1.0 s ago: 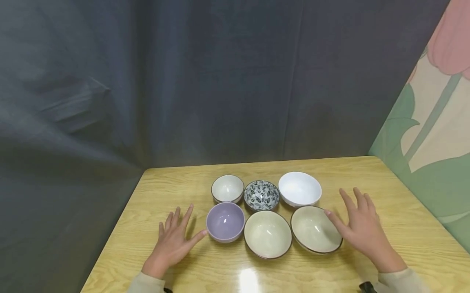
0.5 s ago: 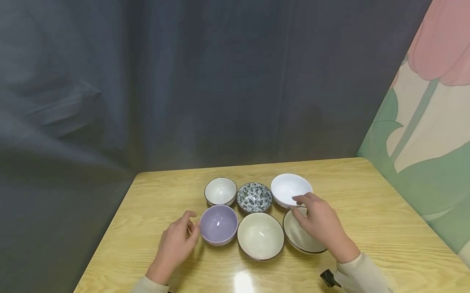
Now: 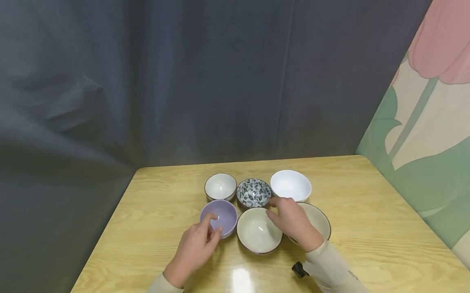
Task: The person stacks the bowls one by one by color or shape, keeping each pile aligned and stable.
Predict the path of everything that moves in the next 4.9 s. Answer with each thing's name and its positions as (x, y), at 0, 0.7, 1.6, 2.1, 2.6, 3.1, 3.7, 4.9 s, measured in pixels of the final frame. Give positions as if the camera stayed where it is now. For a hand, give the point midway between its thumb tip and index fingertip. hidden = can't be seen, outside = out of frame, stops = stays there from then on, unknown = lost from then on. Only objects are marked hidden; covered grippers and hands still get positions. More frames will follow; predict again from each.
cream bowl with brown rim: (259, 230) (259, 230) (258, 231) (259, 231) (258, 230) (257, 225) (261, 224) (273, 223)
left hand: (225, 225) (232, 236) (247, 252) (248, 256) (248, 254) (245, 238) (242, 233) (240, 220)
right hand: (273, 208) (275, 215) (276, 214) (277, 216) (275, 216) (277, 212) (283, 215) (294, 210)

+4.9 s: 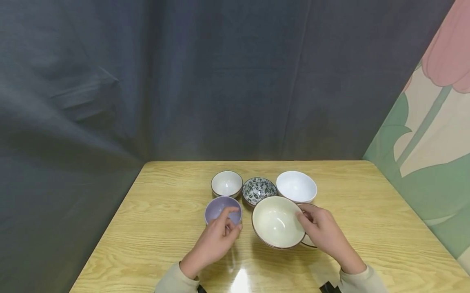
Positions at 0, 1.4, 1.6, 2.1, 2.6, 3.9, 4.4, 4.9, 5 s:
cream bowl with brown rim: (278, 222) (289, 219) (290, 219) (294, 220) (298, 220) (306, 219) stops
left hand: (246, 218) (259, 220) (260, 222) (265, 222) (266, 218) (283, 218) (284, 218) (286, 219) (287, 219)
right hand: (300, 211) (312, 208) (314, 208) (317, 210) (322, 211) (330, 213) (326, 215) stops

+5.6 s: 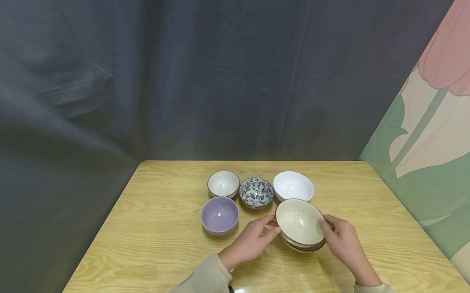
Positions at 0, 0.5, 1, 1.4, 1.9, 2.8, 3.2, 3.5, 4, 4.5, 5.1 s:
left hand: (286, 221) (283, 223) (282, 224) (283, 224) (282, 225) (281, 220) (280, 218) (279, 215) stops

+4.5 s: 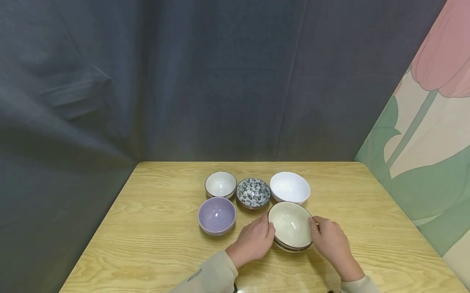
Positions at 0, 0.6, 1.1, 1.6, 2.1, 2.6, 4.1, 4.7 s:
large white bowl: (290, 188) (290, 188) (290, 188) (290, 188) (290, 188) (290, 188) (298, 187) (309, 185)
right hand: (315, 220) (315, 219) (315, 219) (314, 219) (318, 200) (316, 184) (321, 192) (333, 192)

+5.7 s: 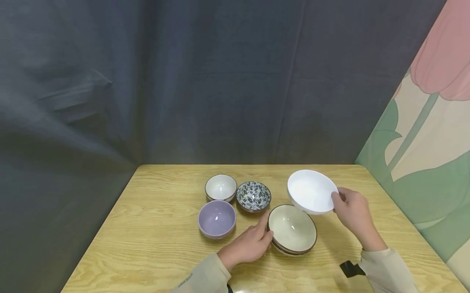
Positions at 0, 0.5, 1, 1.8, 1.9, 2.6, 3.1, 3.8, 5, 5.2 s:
large white bowl: (313, 192) (311, 198) (308, 202) (305, 209) (305, 210) (303, 214) (304, 217) (303, 219) (297, 222) (297, 222)
left hand: (276, 218) (277, 218) (276, 217) (279, 218) (280, 221) (281, 226) stops
right hand: (338, 192) (337, 197) (333, 201) (331, 206) (330, 207) (328, 210) (328, 212) (327, 214) (321, 216) (320, 216)

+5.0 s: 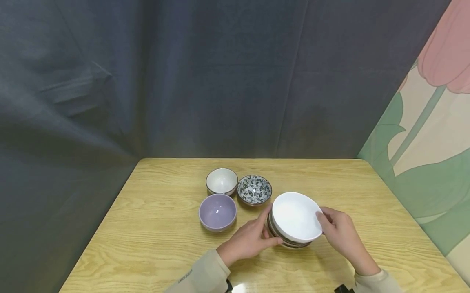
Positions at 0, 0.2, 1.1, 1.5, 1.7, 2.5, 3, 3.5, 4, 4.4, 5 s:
left hand: (282, 221) (282, 221) (282, 220) (282, 219) (281, 219) (282, 211) (277, 205) stops

